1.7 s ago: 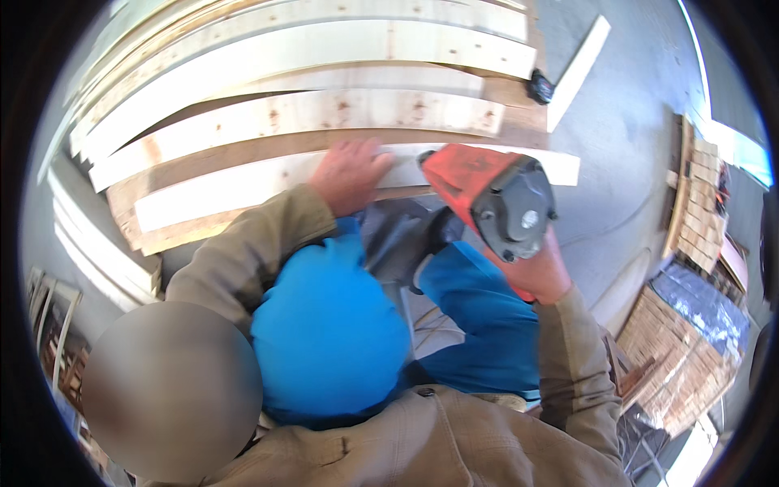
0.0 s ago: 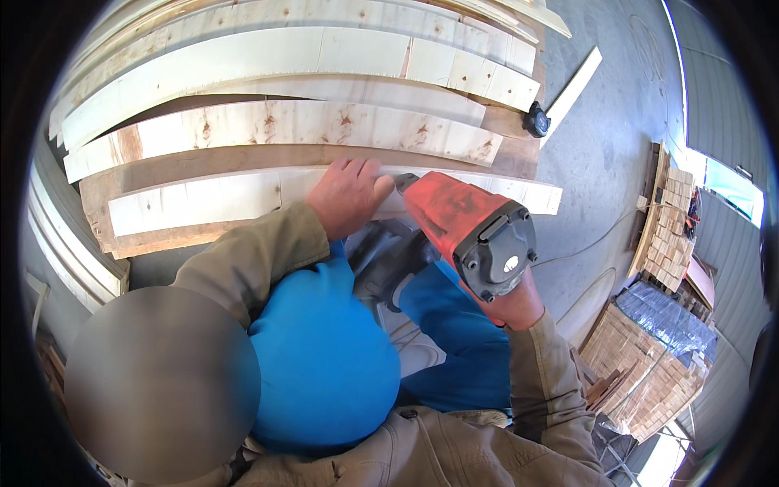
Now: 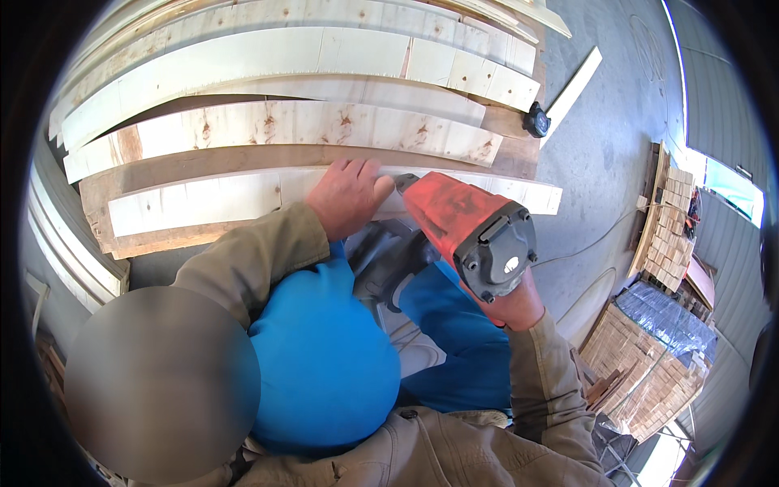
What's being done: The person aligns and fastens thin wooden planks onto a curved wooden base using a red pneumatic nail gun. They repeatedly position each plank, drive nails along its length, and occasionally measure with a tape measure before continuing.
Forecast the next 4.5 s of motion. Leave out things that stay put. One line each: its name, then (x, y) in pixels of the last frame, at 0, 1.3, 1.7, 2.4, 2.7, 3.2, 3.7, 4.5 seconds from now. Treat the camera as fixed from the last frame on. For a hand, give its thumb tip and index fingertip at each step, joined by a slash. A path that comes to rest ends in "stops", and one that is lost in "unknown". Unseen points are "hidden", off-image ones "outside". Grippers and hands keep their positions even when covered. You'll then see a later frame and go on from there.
red pneumatic nail gun: (465, 229) (478, 239) (465, 249) (537, 250) (566, 267) (556, 248) (557, 237) (553, 239)
stack of thin curved wooden planks: (347, 187) (344, 189) (347, 189) (356, 186) (383, 188) (401, 191) (396, 190) (393, 189)
left hand: (366, 207)/(381, 185) (370, 196)/(375, 184) (366, 209)/(376, 182) (365, 203)/(377, 179) (362, 208)/(383, 165) (362, 205)/(382, 163) stops
right hand: (459, 289)/(471, 241) (471, 290)/(470, 255) (462, 299)/(462, 262) (520, 297)/(530, 265) (545, 302)/(557, 277) (537, 281)/(552, 256) (539, 269)/(553, 247) (535, 276)/(546, 250)

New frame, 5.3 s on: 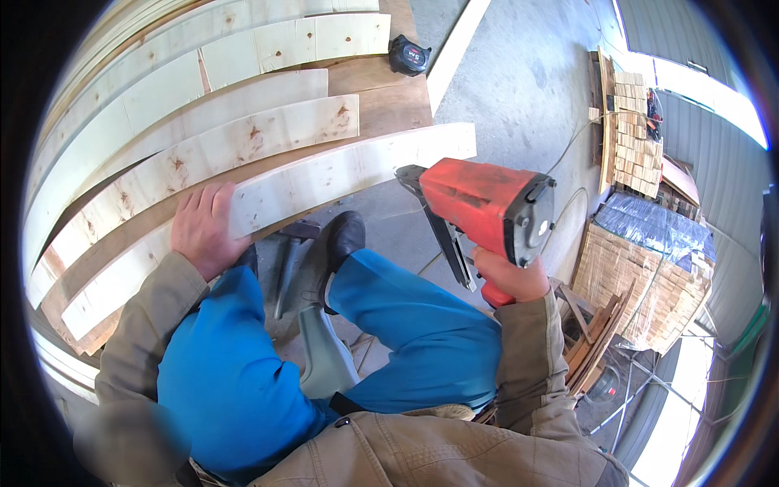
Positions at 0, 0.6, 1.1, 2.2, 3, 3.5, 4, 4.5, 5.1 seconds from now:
red pneumatic nail gun: (484, 207) (507, 237) (500, 236) (497, 235) (489, 230) (479, 232) (469, 232) stops
stack of thin curved wooden planks: (263, 202) (255, 197) (231, 200) (286, 188) (312, 189) stops
left hand: (237, 230)/(232, 185) (242, 228)/(233, 176) (141, 293)/(114, 244) (178, 258)/(169, 224) (177, 265)/(161, 222) (163, 270)/(151, 239) (167, 271)/(154, 244) stops
right hand: (475, 253)/(478, 219) (502, 273)/(504, 254) (501, 275)/(496, 256) (500, 277)/(493, 259) (483, 279)/(490, 248) (478, 281)/(475, 250) (471, 283)/(464, 250) (468, 277)/(460, 249) (471, 278)/(467, 246)

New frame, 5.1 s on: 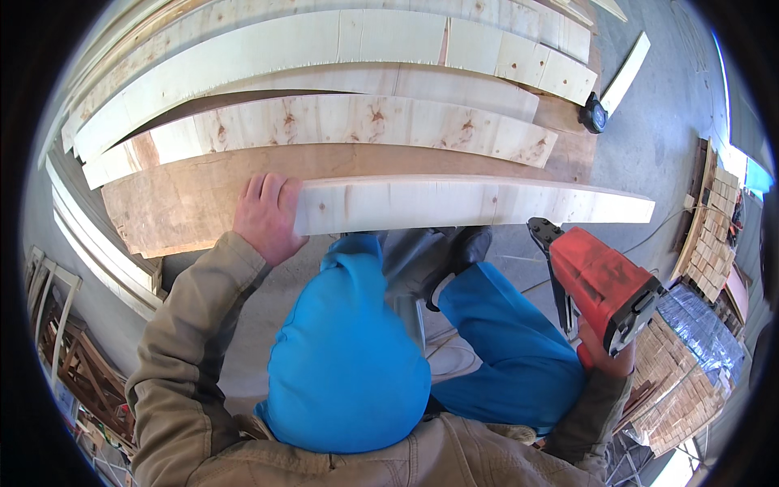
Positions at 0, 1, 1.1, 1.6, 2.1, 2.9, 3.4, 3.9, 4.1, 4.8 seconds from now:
red pneumatic nail gun: (601, 282) (594, 289) (592, 288) (586, 281) (584, 276) (537, 286) (542, 274) (537, 261) (524, 255) (507, 269)
stack of thin curved wooden planks: (484, 201) (492, 191) (490, 192) (490, 194) (490, 194) (507, 195) (495, 190) (475, 196) (472, 196) (500, 187)
left hand: (296, 219)/(298, 182) (292, 214)/(300, 164) (291, 213)/(300, 166) (296, 211)/(300, 171) (294, 210)/(303, 169) (286, 209)/(301, 168) (295, 216)/(303, 171) (301, 210)/(307, 170) (300, 211)/(308, 169) (302, 204)/(307, 168)
right hand: (584, 323)/(594, 297) (573, 333)/(587, 302) (569, 333)/(585, 302) (564, 326)/(580, 292) (561, 328)/(576, 291) (532, 329)/(555, 266) (538, 317)/(552, 284) (527, 309)/(543, 274) (519, 308)/(533, 271) (508, 310)/(525, 262)

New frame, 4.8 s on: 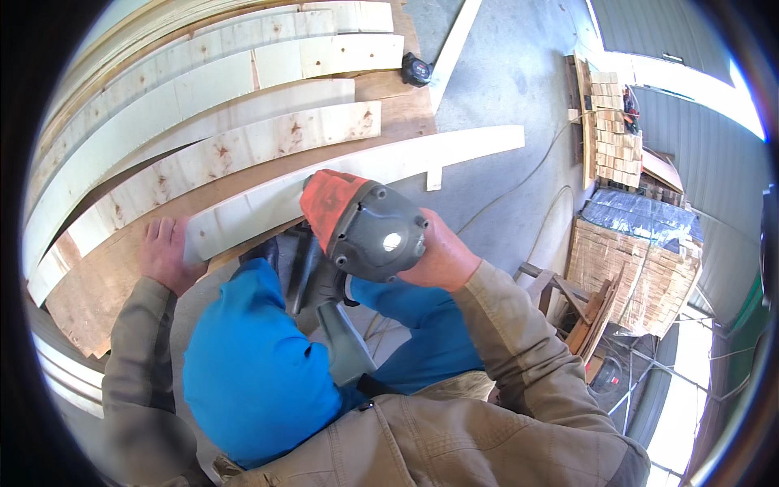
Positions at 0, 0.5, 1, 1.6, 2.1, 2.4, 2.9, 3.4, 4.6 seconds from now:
red pneumatic nail gun: (360, 224) (379, 212) (387, 211) (394, 226) (409, 224) (410, 227) (403, 237) (401, 237) (319, 260)
stack of thin curved wooden planks: (353, 168) (333, 180) (331, 181) (335, 181) (336, 179) (335, 181) (310, 190) (302, 195) (291, 197)
left hand: (197, 252)/(190, 217) (199, 255)/(189, 219) (199, 254)/(190, 220) (199, 256)/(188, 218) (202, 254)/(189, 217) (203, 261)/(188, 215) (171, 275)/(155, 238) (169, 269)/(156, 241) (179, 284)/(157, 241)
right hand: (380, 260)/(373, 211) (396, 260)/(389, 224) (404, 260)/(395, 217) (412, 272)/(406, 236) (419, 270)/(407, 241) (425, 274)/(409, 239) (415, 282)/(398, 252) (424, 237)/(394, 242) (334, 302)/(314, 255)

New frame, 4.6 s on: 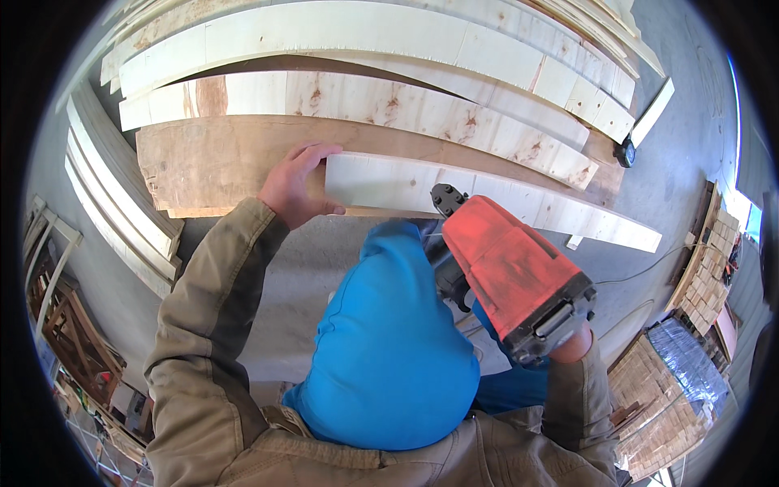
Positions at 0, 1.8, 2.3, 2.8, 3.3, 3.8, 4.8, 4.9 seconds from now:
red pneumatic nail gun: (514, 274) (418, 228) (400, 225) (424, 231) (417, 229) (405, 232) (599, 235) (622, 246)
stack of thin curved wooden planks: (502, 200) (496, 197) (514, 203) (540, 211) (540, 212) (531, 209) (497, 196) (497, 196)
left hand: (333, 206)/(336, 152) (344, 172)/(346, 151) (348, 169)/(351, 149) (348, 171)/(353, 145) (349, 170)/(355, 144) (350, 165)/(355, 143) stops
right hand: (504, 315)/(512, 267) (425, 280)/(416, 241) (409, 277)/(398, 222) (432, 286)/(417, 249) (429, 285)/(415, 253) (437, 278)/(418, 245) (585, 284)/(604, 251) (610, 291)/(626, 264)

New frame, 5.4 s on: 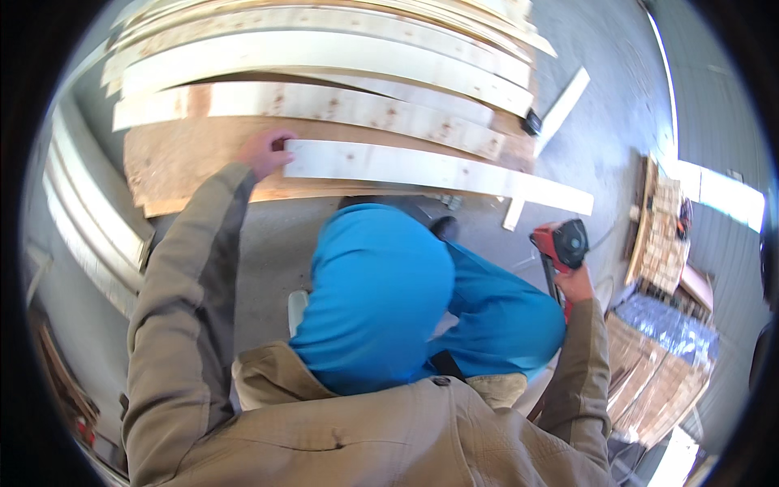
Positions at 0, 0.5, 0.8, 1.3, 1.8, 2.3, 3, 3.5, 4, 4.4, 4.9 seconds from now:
red pneumatic nail gun: (560, 243) (515, 263) (501, 260) (484, 252) (468, 250) (463, 249) (465, 248) (460, 246) (471, 246) (477, 243) (469, 242)
stack of thin curved wooden planks: (450, 172) (468, 175) (460, 173) (457, 173) (451, 164) (455, 162) (458, 170) (454, 174) (451, 174) (453, 172) (462, 167)
left hand: (288, 159)/(293, 141) (297, 178)/(310, 133) (285, 172)/(301, 134) (281, 193)/(295, 148) (268, 199)/(287, 169) (282, 209)/(291, 169) (276, 195)/(285, 141) (291, 194)/(303, 142) (278, 189)/(293, 138) (264, 185)/(280, 134) (287, 193)/(286, 134)
right hand: (558, 273)/(556, 259) (510, 283)/(510, 276) (498, 282)/(500, 277) (486, 270)/(498, 259) (468, 264)/(485, 256) (456, 266)/(477, 256) (458, 266)/(480, 253) (452, 266)/(479, 256) (465, 270)/(482, 253) (471, 260)/(484, 251) (460, 257)/(472, 251)

